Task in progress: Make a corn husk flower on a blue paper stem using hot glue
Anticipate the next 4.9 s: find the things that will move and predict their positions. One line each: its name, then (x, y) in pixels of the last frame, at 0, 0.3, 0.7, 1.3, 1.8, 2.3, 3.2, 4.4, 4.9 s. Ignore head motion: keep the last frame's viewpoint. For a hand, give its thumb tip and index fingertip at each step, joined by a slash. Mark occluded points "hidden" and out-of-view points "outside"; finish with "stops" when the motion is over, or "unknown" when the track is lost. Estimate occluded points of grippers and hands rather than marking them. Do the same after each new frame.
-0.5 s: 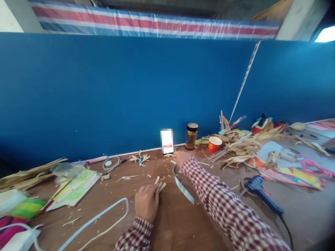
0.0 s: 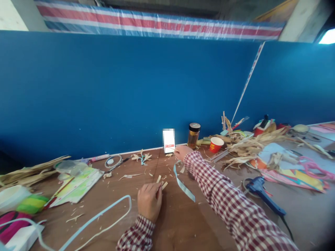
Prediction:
narrow pale corn husk strip: hidden (174, 160) (165, 178) (170, 176) (165, 182) (163, 185) (166, 189) (170, 187) (172, 187)
left hand: (159, 187)/(162, 185) (166, 190)/(169, 186) (171, 194)/(172, 193) (171, 190)/(172, 191) (165, 186)/(165, 186) (168, 188)/(169, 190) (172, 192)/(171, 193) (172, 192)/(171, 194) (174, 193)/(173, 196)
right hand: (175, 151)/(177, 154) (176, 156)/(175, 157) (170, 184)/(169, 184) (173, 181)/(169, 180) (176, 186)/(168, 175) (172, 187)/(170, 188) (172, 191)/(170, 191) (186, 173)/(181, 171) (171, 190)/(170, 192)

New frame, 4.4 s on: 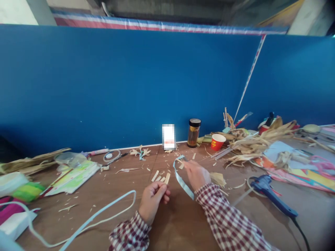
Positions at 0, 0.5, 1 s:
narrow pale corn husk strip: (167, 179) (169, 180) (173, 184)
right hand: (185, 166)/(180, 165) (168, 182)/(166, 186) (184, 169)/(181, 171)

